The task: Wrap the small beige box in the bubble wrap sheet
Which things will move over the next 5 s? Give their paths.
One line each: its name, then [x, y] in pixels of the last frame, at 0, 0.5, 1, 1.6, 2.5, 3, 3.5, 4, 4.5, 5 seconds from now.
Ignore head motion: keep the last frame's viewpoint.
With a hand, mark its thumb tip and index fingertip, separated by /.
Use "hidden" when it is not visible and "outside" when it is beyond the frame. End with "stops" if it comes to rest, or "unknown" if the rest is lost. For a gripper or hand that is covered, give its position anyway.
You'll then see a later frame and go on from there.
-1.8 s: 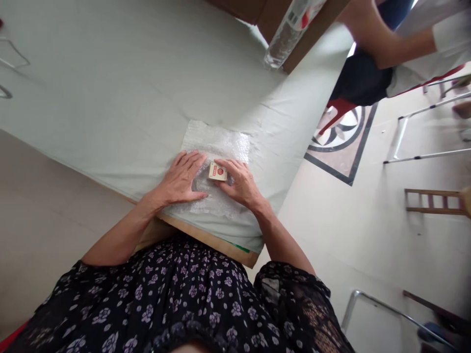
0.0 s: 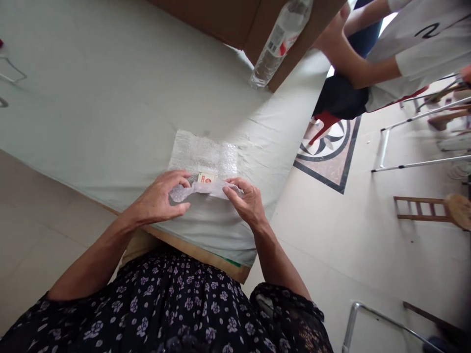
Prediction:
small beige box: [207, 179] [206, 181] [207, 182] [199, 186] [200, 189] [199, 190] [194, 189] [192, 188] [196, 188] [201, 188]
left hand: [189, 199]/[189, 189] [197, 183]/[191, 174] [197, 182]/[189, 184] [190, 182]/[185, 184] [195, 179]/[190, 183] [197, 179]/[191, 182] [178, 182]/[178, 173] [174, 180]/[162, 180] [180, 181]/[173, 186] [193, 187]/[199, 183]
right hand: [224, 186]/[227, 192] [218, 180]/[222, 185] [219, 178]/[220, 180] [212, 182]/[213, 184] [219, 179]/[223, 181] [202, 197]/[201, 187] [203, 194]/[196, 186] [203, 191]/[194, 186] [203, 189]/[195, 189] [202, 196]/[200, 192]

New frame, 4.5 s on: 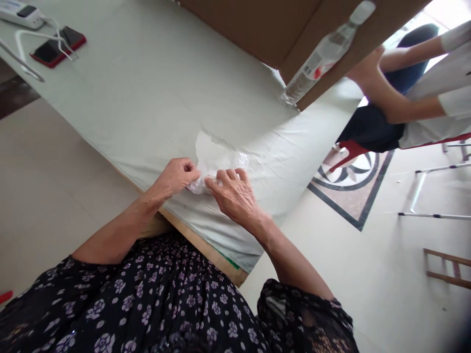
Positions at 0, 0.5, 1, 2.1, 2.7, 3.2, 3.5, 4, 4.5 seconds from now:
small beige box: [211, 184] [215, 185] [218, 186] [220, 185] [219, 187] [217, 189] [216, 188] [215, 186] [219, 186]
bubble wrap sheet: [218, 165] [225, 163] [227, 172] [228, 173] [224, 172] [220, 168] stops
left hand: [198, 174]/[192, 177] [208, 181]/[215, 180] [213, 183]/[215, 183] [213, 183]/[216, 182] [213, 184]/[215, 183] [210, 185]/[218, 177] [217, 186]/[218, 164] [217, 189]/[221, 163] [215, 192]/[219, 181]
right hand: [217, 186]/[209, 184] [215, 192]/[214, 189] [237, 190]/[246, 180] [236, 177]/[240, 187] [230, 181]/[232, 188] [221, 185]/[211, 184] [224, 187]/[208, 186] [223, 183]/[209, 181] [227, 175]/[220, 176]

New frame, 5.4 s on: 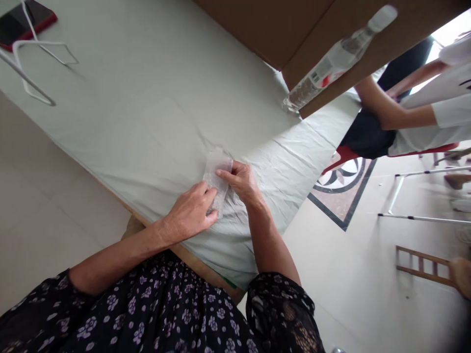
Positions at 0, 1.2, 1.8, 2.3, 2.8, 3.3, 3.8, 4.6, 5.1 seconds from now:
small beige box: [216, 202] [210, 212] [216, 202] [213, 206] [208, 205] [207, 201] [206, 203] [208, 201] [208, 195]
bubble wrap sheet: [217, 179] [210, 206] [215, 194] [212, 198] [208, 196] [208, 195] [206, 196] [208, 194] [209, 187]
left hand: [212, 208]/[213, 201] [202, 214]/[212, 200] [217, 182]/[204, 188] [210, 199]/[207, 177] [208, 199]/[206, 168] [207, 196]/[207, 169] [207, 190]/[207, 173] [206, 192]/[212, 185] [209, 184]/[212, 170]
right hand: [214, 170]/[220, 175] [219, 214]/[205, 203] [222, 179]/[215, 185] [207, 201]/[209, 189] [213, 190]/[215, 173] [211, 175]/[213, 167] [215, 201]/[206, 193] [212, 202]/[205, 190] [216, 194]/[210, 183]

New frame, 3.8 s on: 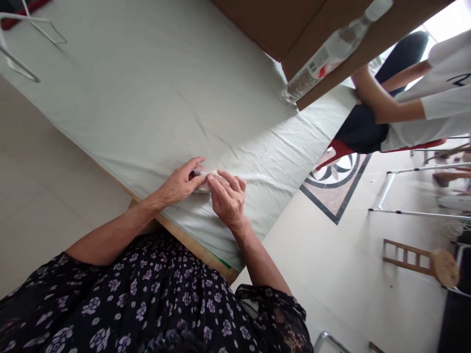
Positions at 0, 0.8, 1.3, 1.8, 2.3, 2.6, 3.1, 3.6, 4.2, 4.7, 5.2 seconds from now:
small beige box: [205, 183] [207, 183] [208, 176] [211, 172] [210, 175] [216, 181] [216, 181] [216, 181] [216, 181] [216, 181] [257, 183]
bubble wrap sheet: [205, 181] [207, 180] [208, 173] [211, 172] [210, 175] [213, 180] [220, 170] [222, 166] [227, 165] [204, 177] [210, 181]
left hand: [207, 176]/[207, 161] [205, 178]/[211, 172] [208, 170]/[211, 158] [204, 181]/[200, 157] [211, 178]/[209, 156] [214, 188]/[210, 154] [210, 169]/[213, 160] [192, 159]/[192, 160] [219, 167]/[225, 157] [193, 175]/[188, 170] [191, 182]/[194, 161]
right hand: [214, 186]/[205, 178] [211, 189]/[204, 177] [215, 181]/[209, 170] [219, 173]/[219, 164] [219, 158]/[214, 161] [233, 128]/[227, 131] [230, 160]/[236, 159] [246, 169]/[243, 172] [229, 166]/[223, 161] [217, 200]/[213, 192] [251, 187]/[260, 175]

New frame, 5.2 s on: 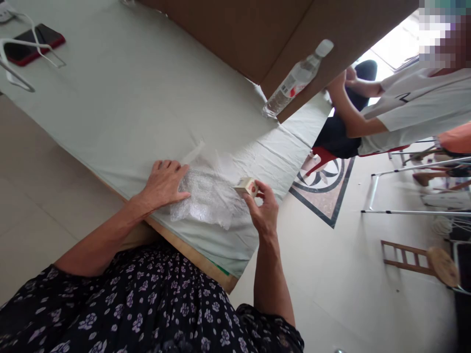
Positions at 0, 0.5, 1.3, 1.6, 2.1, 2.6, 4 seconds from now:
small beige box: [247, 187] [256, 194] [256, 192] [235, 188] [211, 185] [216, 188] [205, 188]
bubble wrap sheet: [204, 188] [203, 181] [206, 177] stops
left hand: [187, 190]/[189, 170] [199, 177]/[204, 172] [193, 201]/[199, 187] [191, 205]/[199, 185] [193, 190]/[207, 171] [192, 191]/[207, 169] [184, 219]/[192, 206]
right hand: [243, 192]/[249, 180] [214, 189]/[206, 175] [248, 193]/[258, 180] [228, 192]/[233, 174] [207, 192]/[205, 176] [210, 194]/[210, 176] [207, 221]/[206, 207]

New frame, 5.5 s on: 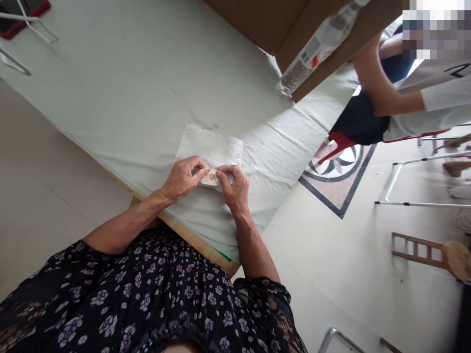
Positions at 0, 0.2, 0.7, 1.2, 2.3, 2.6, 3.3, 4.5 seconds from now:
bubble wrap sheet: [210, 157] [210, 159] [211, 157] [209, 157] [219, 155] [219, 156] [220, 164] [213, 161]
left hand: [208, 169]/[205, 172] [209, 169]/[204, 173] [192, 173]/[191, 163] [178, 173]/[182, 164] [203, 175]/[203, 176] [199, 180]/[209, 183] [206, 181]/[210, 180] [207, 184]/[216, 166]
right hand: [218, 169]/[217, 173] [229, 170]/[226, 171] [207, 187]/[204, 175] [211, 180]/[202, 173] [208, 183]/[206, 182] [216, 184]/[204, 181] [234, 184]/[242, 176] [217, 185]/[217, 161]

